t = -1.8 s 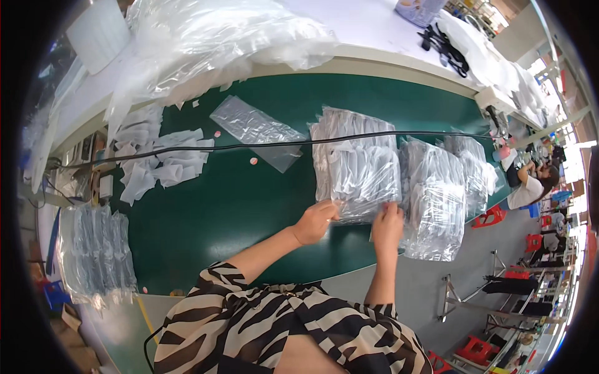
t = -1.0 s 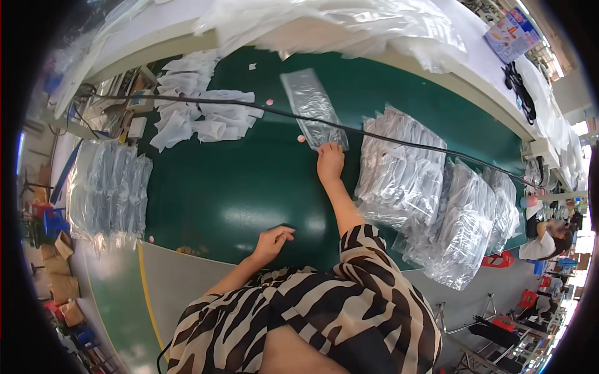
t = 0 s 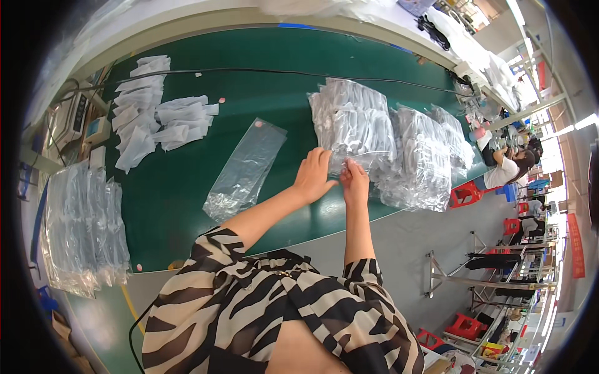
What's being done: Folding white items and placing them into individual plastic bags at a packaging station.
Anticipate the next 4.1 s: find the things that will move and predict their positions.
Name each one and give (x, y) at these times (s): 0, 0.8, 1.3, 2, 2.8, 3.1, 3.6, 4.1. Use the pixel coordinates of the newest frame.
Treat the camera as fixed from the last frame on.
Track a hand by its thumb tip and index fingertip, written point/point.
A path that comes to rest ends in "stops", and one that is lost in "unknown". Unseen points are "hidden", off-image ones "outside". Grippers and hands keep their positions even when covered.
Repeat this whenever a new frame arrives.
clear plastic bag: (245, 171) (245, 171) (245, 171) (245, 171) (245, 171) (248, 174) (249, 176) (246, 196)
left hand: (334, 181)/(330, 155) (348, 150)/(346, 149) (347, 152)/(344, 153) (340, 159)/(338, 160) (325, 181)/(323, 181) (248, 212)/(245, 207) (221, 224)/(215, 214) (204, 221)/(202, 223)
right hand: (352, 161)/(347, 161) (347, 137)/(344, 126) (343, 134)/(337, 116) (339, 130)/(342, 107) (345, 155)/(349, 132) (309, 206)/(309, 195) (236, 216)/(233, 214) (229, 201)/(230, 201)

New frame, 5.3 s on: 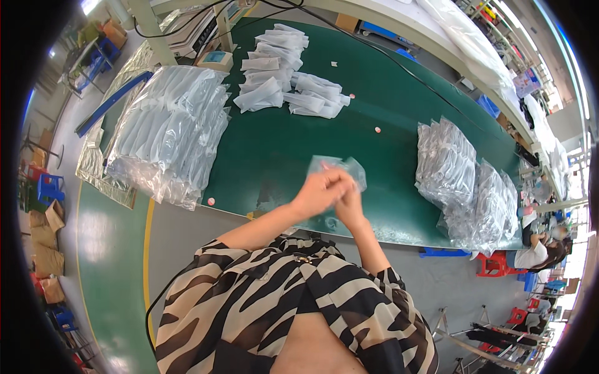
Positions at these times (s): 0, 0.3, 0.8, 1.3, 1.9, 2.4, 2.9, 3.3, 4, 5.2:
clear plastic bag: (339, 173) (350, 163) (386, 143) (382, 148) stops
small bundle of white sleeved items: hidden hidden hidden hidden (329, 167) (318, 154) (326, 156) stops
left hand: (348, 183)/(350, 184) (378, 230)/(381, 230) (370, 189)/(378, 184) (337, 173)/(336, 155) (312, 172)/(315, 165) (309, 158)/(310, 153) (313, 168)/(317, 151) (314, 168)/(318, 152) (310, 169)/(315, 150) (312, 172)/(317, 145)
right hand: (331, 184)/(328, 168) (346, 140)/(362, 128) (370, 166)/(369, 160) (326, 95)/(325, 92) (327, 122)/(327, 117) (328, 145)/(326, 144) (332, 116)/(333, 110) (330, 127)/(330, 121) (329, 133)/(327, 126) (329, 132)/(328, 126)

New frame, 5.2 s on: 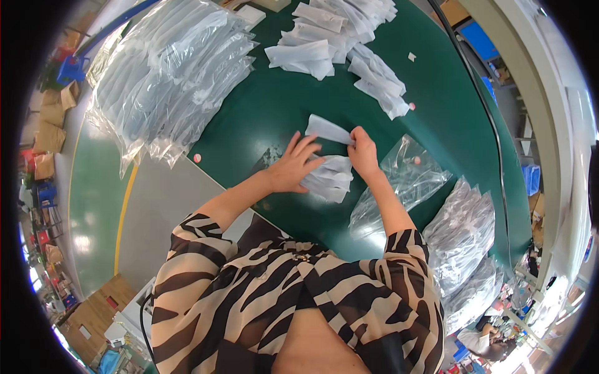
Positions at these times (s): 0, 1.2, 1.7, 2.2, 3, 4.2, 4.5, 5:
clear plastic bag: (402, 185) (402, 185) (403, 205) (371, 188) (378, 205) (390, 230) stops
small bundle of white sleeved items: (327, 178) (352, 233) (360, 212) (354, 200) (381, 180) (411, 219) stops
small bundle of white sleeved items: hidden (387, 83) (387, 83) (387, 83) (387, 83) (387, 83) (378, 80) (328, 163)
left hand: (304, 188)/(324, 161) (351, 222)/(364, 212) (369, 243)/(377, 247) (354, 236)/(362, 233) (341, 251)/(364, 253) (339, 223)/(342, 213) (326, 216)/(328, 207) (314, 216)/(317, 205)
right hand: (351, 144)/(354, 137) (350, 268)/(382, 251) (362, 256)/(391, 248) (357, 245)/(368, 228) (376, 215)/(387, 211) (395, 173)/(411, 150) (364, 86)/(382, 61) (309, 177)/(329, 144)

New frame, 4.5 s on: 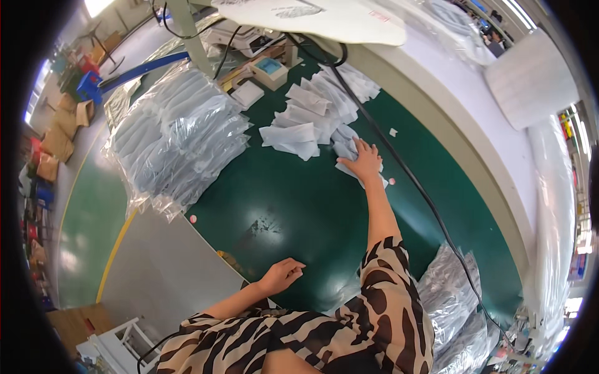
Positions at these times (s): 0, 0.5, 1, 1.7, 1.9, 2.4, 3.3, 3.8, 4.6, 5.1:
small bundle of white sleeved items: (354, 154) (304, 228) (292, 241) (280, 283) (279, 281) (281, 272) (283, 271) (287, 276) (286, 275) (287, 263)
left hand: (301, 274)/(303, 266) (290, 273)/(294, 264) (260, 280)/(260, 265) (261, 281)/(268, 275) (262, 279)/(268, 274) (267, 274)/(271, 270) (267, 278)/(278, 270) (269, 284)/(278, 271) (270, 285)/(281, 263) (272, 277)/(285, 250)
right hand: (340, 160)/(357, 136) (287, 239)/(305, 211) (303, 249)/(305, 244) (305, 258)/(310, 256) (299, 265)/(305, 265) (293, 277)/(295, 276) (302, 269)/(298, 264) (319, 240)/(320, 235) (303, 219)/(308, 216) (305, 258)/(306, 253)

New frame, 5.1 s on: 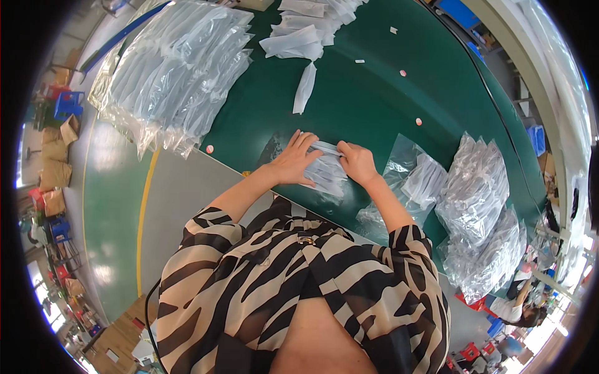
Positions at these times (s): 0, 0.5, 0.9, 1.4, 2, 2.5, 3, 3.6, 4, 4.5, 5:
clear plastic bag: (407, 184) (407, 184) (407, 184) (413, 180) (404, 176) (398, 175) (398, 189) (401, 181) stops
small bundle of white sleeved items: (424, 180) (424, 180) (424, 180) (424, 180) (423, 174) (419, 169) (414, 175) stops
small bundle of white sleeved items: (324, 168) (316, 162) (325, 167) (379, 217) (391, 174) (392, 159) stops
long pile of white sleeved items: (307, 21) (307, 21) (307, 21) (307, 21) (307, 21) (307, 21) (307, 21) (307, 21) (307, 21) (305, 30) (325, 42)
white sleeved item: (304, 89) (304, 89) (304, 89) (304, 89) (304, 89) (304, 89) (304, 89) (300, 93) (290, 110) (313, 78) (313, 78)
left hand: (312, 185)/(321, 152) (310, 178)/(324, 150) (336, 169)/(348, 149) (394, 212)/(398, 210) (397, 216)/(398, 213) (377, 224)/(380, 222) (327, 160)/(323, 146) (283, 129)/(278, 113) (273, 102)/(280, 90) (290, 73)/(288, 51) (322, 31)/(316, 15)
right hand: (342, 158)/(343, 151) (324, 178)/(330, 143) (338, 195)/(360, 166) (383, 242)/(407, 229) (390, 194)/(397, 191) (385, 183)/(416, 184) (377, 239)/(382, 236) (301, 105)/(305, 105) (285, 94)/(285, 98) outside outside

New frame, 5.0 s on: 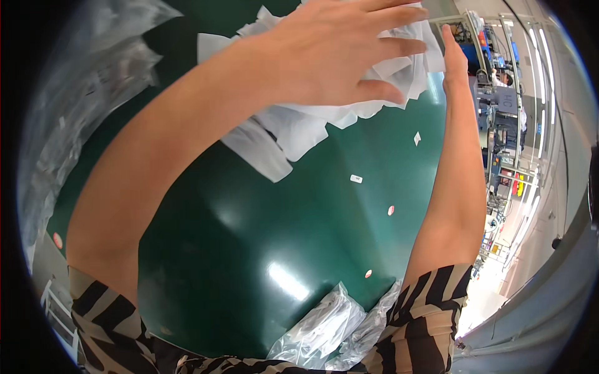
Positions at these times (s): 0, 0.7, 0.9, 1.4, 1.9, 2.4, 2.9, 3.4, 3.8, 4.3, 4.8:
long pile of white sleeved items: (323, 79) (321, 84) (312, 111) (242, 221) (208, 302) (246, 301) stops
left hand: (398, 98)/(418, 41) (405, 51)/(395, 30) (382, 84)/(383, 50) (266, 273)/(302, 227) outside unknown
right hand: (442, 31)/(442, 33) (375, 26)/(382, 11) (363, 49)/(371, 30) (310, 99)/(319, 62) (380, 57)/(375, 63) unknown

